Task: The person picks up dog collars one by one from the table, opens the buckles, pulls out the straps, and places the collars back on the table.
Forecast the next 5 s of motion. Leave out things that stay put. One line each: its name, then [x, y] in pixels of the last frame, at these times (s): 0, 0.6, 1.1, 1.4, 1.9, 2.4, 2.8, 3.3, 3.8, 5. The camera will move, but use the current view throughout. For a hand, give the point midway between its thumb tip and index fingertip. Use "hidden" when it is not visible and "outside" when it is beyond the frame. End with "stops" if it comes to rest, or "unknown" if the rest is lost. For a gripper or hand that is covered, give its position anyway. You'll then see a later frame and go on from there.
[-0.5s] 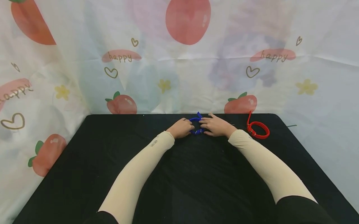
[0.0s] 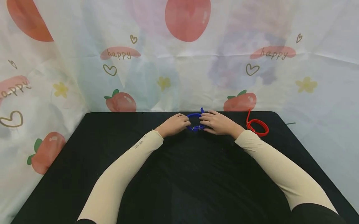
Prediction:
blue dog collar: [195, 122] [192, 131] [192, 136] [193, 138] [193, 138] [191, 140] [191, 140] [192, 140] [193, 135] [191, 138]
left hand: [195, 127] [192, 138] [195, 139] [195, 140] [194, 138] [194, 138] [198, 140] [198, 140] [197, 145] [197, 155]
right hand: [208, 127] [205, 135] [205, 138] [203, 139] [204, 138] [206, 138] [200, 140] stops

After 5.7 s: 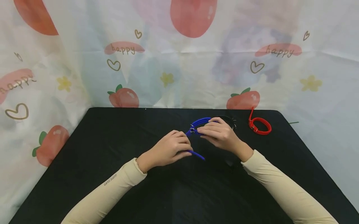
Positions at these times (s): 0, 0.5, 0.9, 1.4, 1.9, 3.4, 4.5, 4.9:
blue dog collar: [192, 131] [193, 139] [194, 141] stops
left hand: [198, 153] [195, 140] [198, 141] [197, 141] [196, 143] [197, 139] stops
right hand: [204, 134] [204, 141] [203, 144] [204, 142] [211, 143] [208, 140] stops

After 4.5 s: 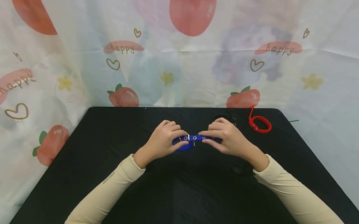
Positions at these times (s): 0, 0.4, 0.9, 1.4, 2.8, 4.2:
blue dog collar: [190, 141] [191, 141] [191, 142] [192, 143] [192, 141] [196, 145]

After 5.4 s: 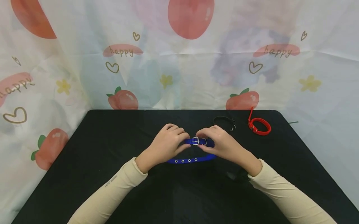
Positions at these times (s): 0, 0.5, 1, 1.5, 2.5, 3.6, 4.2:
blue dog collar: [198, 147] [204, 137] [186, 136] [171, 139] [167, 132] [177, 133] [177, 133]
left hand: [195, 143] [178, 137] [155, 136] [137, 138] [147, 135] [197, 117] [223, 123]
right hand: [204, 143] [210, 137] [211, 133] [213, 133] [204, 134] [232, 122] [237, 129]

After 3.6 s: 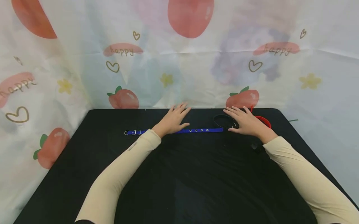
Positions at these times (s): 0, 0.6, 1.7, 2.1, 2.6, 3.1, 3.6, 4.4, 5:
black dog collar: [224, 121] [225, 122] [225, 113] [217, 112] [208, 118] [203, 126] [202, 133] [200, 137] [199, 137]
left hand: [197, 116] [223, 121] [222, 117] [214, 116] [206, 126] [201, 133] [207, 135] [203, 138] [201, 136]
right hand: [232, 121] [237, 127] [240, 120] [232, 119] [219, 123] [220, 129] [210, 135] [209, 138] [212, 136]

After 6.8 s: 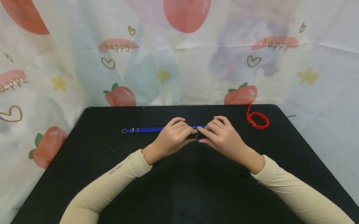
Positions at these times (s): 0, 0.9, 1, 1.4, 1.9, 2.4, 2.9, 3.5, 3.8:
right hand: [205, 134] [215, 130] [214, 131] [215, 130] [207, 143] [209, 132] [213, 133] [210, 134] [213, 133]

